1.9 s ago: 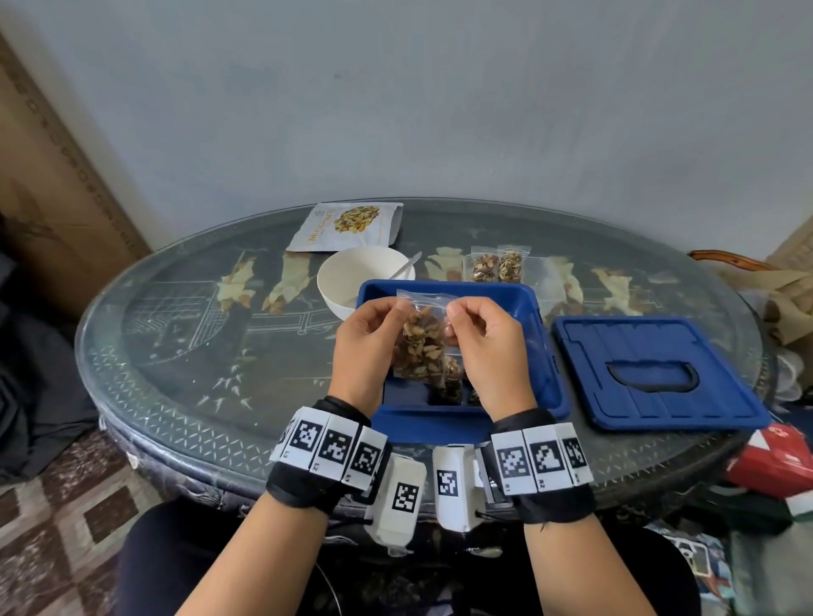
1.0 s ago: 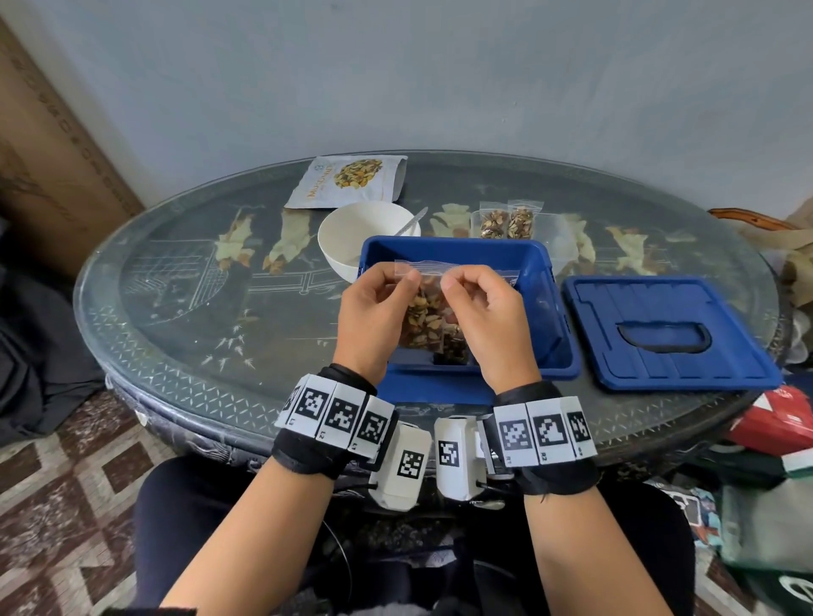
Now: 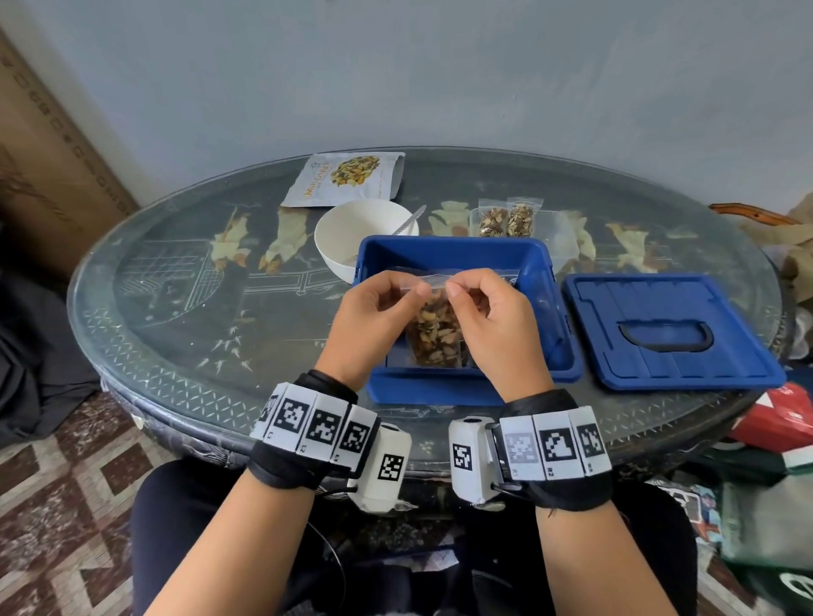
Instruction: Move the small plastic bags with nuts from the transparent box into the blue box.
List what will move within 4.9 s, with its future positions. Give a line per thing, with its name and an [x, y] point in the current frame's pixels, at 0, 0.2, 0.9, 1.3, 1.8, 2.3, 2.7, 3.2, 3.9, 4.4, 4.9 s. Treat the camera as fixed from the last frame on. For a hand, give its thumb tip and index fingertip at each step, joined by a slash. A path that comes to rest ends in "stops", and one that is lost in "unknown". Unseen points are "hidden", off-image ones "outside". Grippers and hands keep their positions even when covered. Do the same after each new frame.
small bag of nuts: [434, 326] [434, 333] [419, 313] [424, 276] [404, 311] [400, 313] [400, 315] [400, 330] stops
small bag of nuts: [521, 218] [521, 218] [521, 218] [521, 218] [521, 218] [517, 218] [519, 203] [526, 152] [483, 240] [477, 252] [475, 260]
left hand: [426, 284]/[430, 291] [430, 290]/[432, 295] [427, 277]/[426, 281] [421, 245]/[423, 249] [401, 294]/[404, 301] [397, 294]/[385, 303] [402, 297]/[395, 301] [462, 174]/[461, 171] [468, 203]/[466, 216] [458, 223]/[460, 227] [454, 232]/[454, 231]
right hand: [451, 283]/[444, 282] [446, 289]/[440, 287] [437, 284]/[454, 295] [430, 249]/[442, 248] [512, 171]/[513, 169] [529, 204]/[529, 202] [534, 184]/[531, 190] [538, 115]/[534, 120] [507, 216]/[499, 203] [501, 231]/[492, 229] [495, 236]/[488, 236]

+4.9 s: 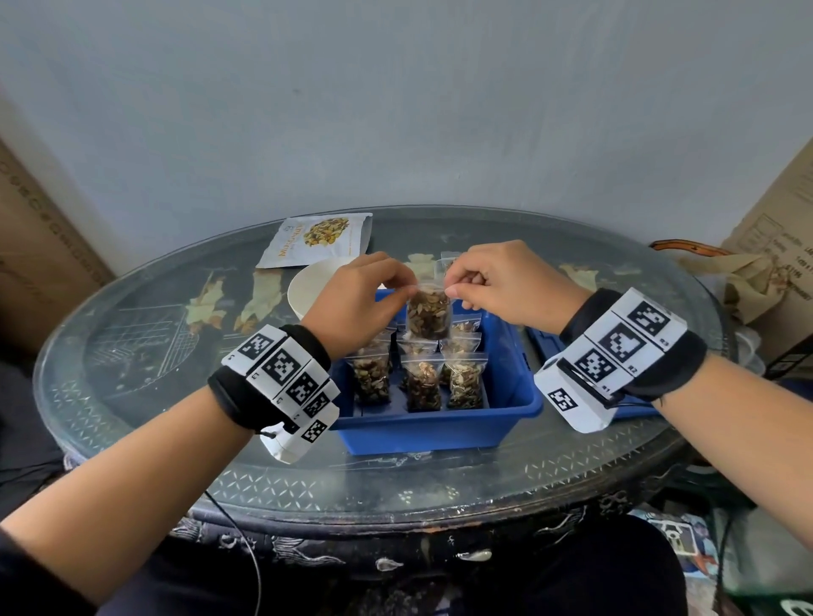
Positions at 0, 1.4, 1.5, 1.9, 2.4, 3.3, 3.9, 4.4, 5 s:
small bag of nuts: [428, 310] [420, 339] [419, 346] [420, 352] [420, 352] [416, 356] [432, 382] [424, 392] [422, 395]
small bag of nuts: [452, 266] [452, 266] [452, 266] [452, 266] [452, 266] [452, 266] [452, 266] [454, 267] [453, 216]
left hand: [411, 286]/[411, 285] [419, 316]/[418, 318] [418, 318]/[417, 319] [418, 318]/[415, 326] [420, 318]/[417, 322] [418, 331]/[419, 337] [424, 373]/[428, 379] [420, 373]/[417, 377] [430, 233]/[426, 227]
right hand: [447, 287]/[442, 287] [427, 314]/[426, 317] [425, 316]/[426, 318] [428, 322]/[429, 327] [431, 323]/[429, 325] [457, 268]/[453, 274] [468, 257]/[463, 239] [465, 255]/[465, 259] [458, 208]/[458, 208]

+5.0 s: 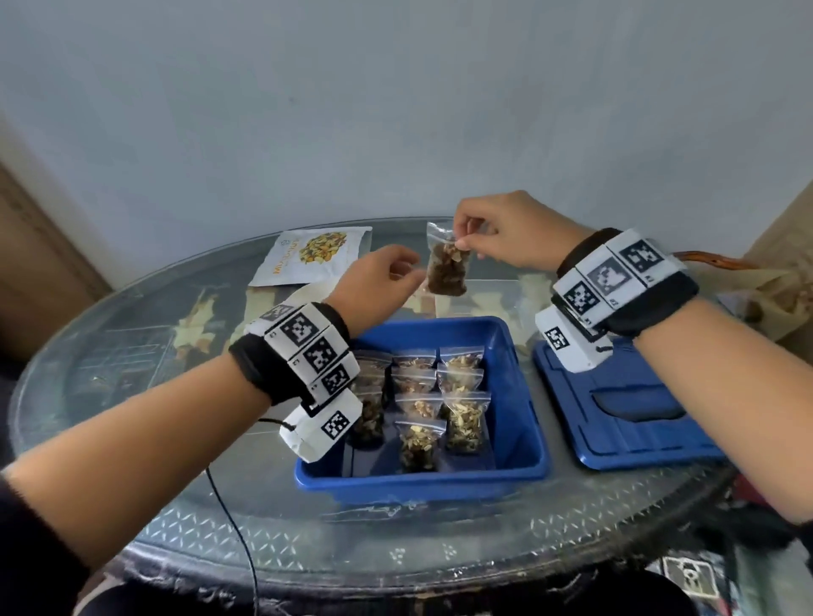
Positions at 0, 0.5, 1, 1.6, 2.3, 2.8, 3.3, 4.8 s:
small bag of nuts: [447, 263] [388, 362] [388, 381] [386, 395] [390, 415] [385, 419] [381, 429] [359, 411]
left hand: [426, 267]/[422, 257] [384, 292]/[396, 299] [373, 318]/[379, 325] [375, 334]/[385, 340] [387, 355]/[394, 359] [391, 374]/[399, 363] [385, 381]/[389, 384] [351, 383]/[355, 383]
right hand: [458, 240]/[458, 240] [434, 301]/[430, 284] [436, 321]/[429, 328] [426, 340]/[418, 340] [414, 360]/[407, 364] [409, 376]/[404, 377] [407, 384]/[402, 386] [375, 380]/[371, 373]

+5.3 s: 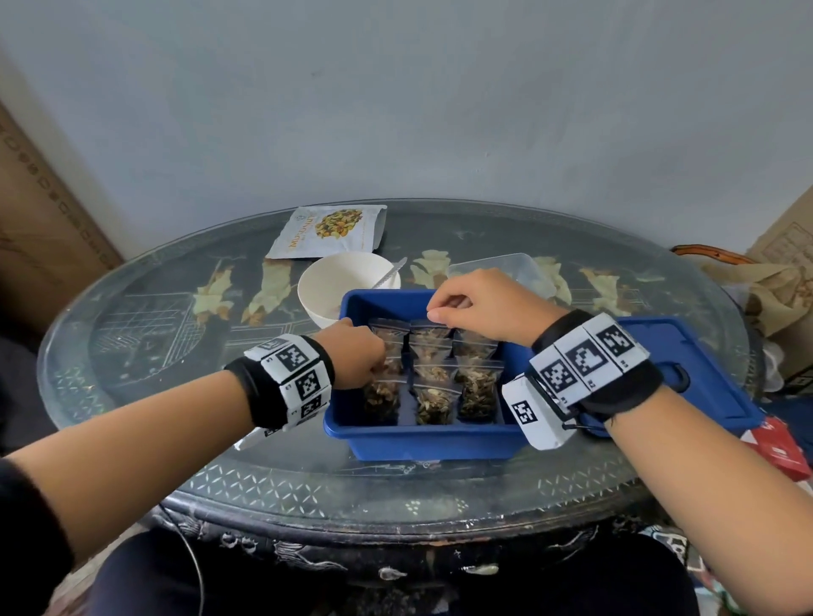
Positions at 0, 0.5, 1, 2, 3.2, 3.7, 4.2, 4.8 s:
blue lid with black handle: [671, 371] [671, 371] [654, 371] [689, 274] [439, 362] [469, 223] [483, 122] [471, 182]
blue plastic box: [436, 378] [436, 378] [436, 378] [436, 378] [440, 400] [470, 280] [483, 156] [472, 208]
left hand: [374, 364]/[369, 370] [610, 297]/[601, 278] [612, 370]/[583, 366] [607, 275]/[596, 280] [359, 359]/[341, 322] [360, 228]/[369, 215] [420, 137]/[419, 127] [424, 197]/[416, 190]
right hand: [428, 311]/[426, 312] [631, 302]/[624, 292] [699, 368]/[720, 355] [781, 273]/[772, 291] [515, 363]/[534, 332] [568, 222]/[555, 215] [545, 127]/[542, 118] [522, 190]/[519, 181]

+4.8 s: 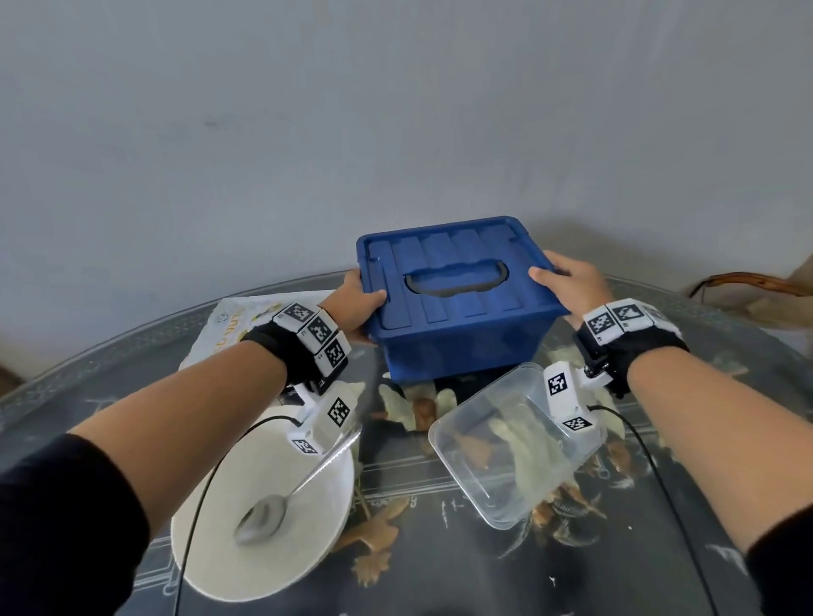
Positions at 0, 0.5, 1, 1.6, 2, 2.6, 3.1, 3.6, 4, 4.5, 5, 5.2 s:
white mixed nuts pouch: [241, 324] [241, 324] [241, 324] [268, 342] [252, 298] [277, 335] [268, 348] [292, 361] [284, 376] [277, 379] stops
white bowl with spoon: [263, 505] [263, 505] [263, 505] [263, 505] [263, 505] [263, 505] [263, 505] [263, 505] [263, 505] [264, 507] [274, 503] [282, 493]
left hand: [386, 296]/[375, 281] [378, 308]/[383, 298] [229, 308]/[233, 314] [216, 387]/[185, 389] [162, 303]/[162, 290] [182, 290]/[185, 286] [166, 295]/[158, 288] [217, 317]/[202, 291] [216, 352]/[153, 310] [258, 611]/[199, 475] [286, 594]/[208, 486] [291, 576]/[212, 482]
right hand: [532, 271]/[526, 256] [542, 284]/[538, 287] [516, 291]/[540, 275] [517, 287]/[547, 268] [499, 271]/[525, 244] [353, 285]/[364, 243] [342, 291]/[352, 292] [366, 326]/[370, 306] [377, 350]/[388, 313] [485, 481]/[532, 384] [504, 464]/[547, 404] [514, 486]/[582, 415]

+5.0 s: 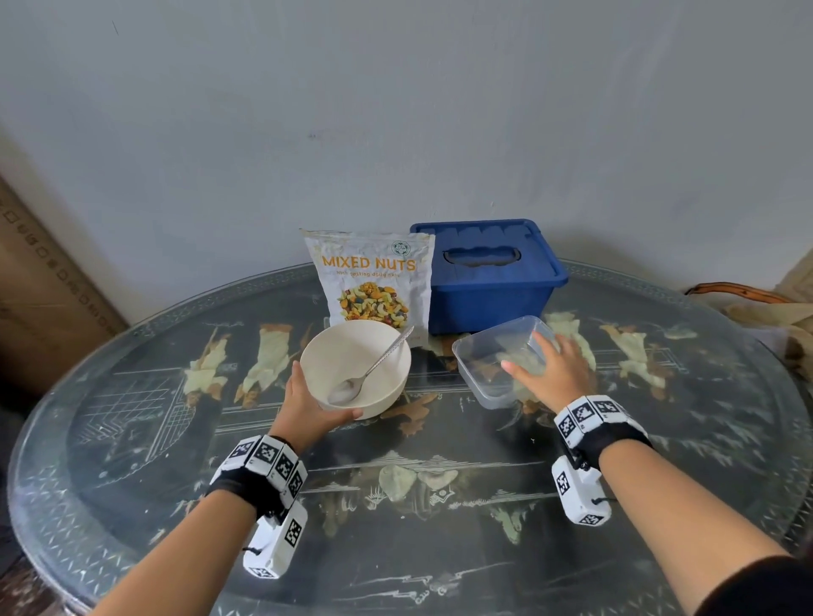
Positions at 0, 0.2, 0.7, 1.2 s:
transparent plastic box: [507, 361] [506, 361] [492, 351] [494, 351]
right hand: [505, 361]/[538, 331] [511, 377]/[562, 342] [496, 373]/[551, 352] [496, 377]/[550, 348]

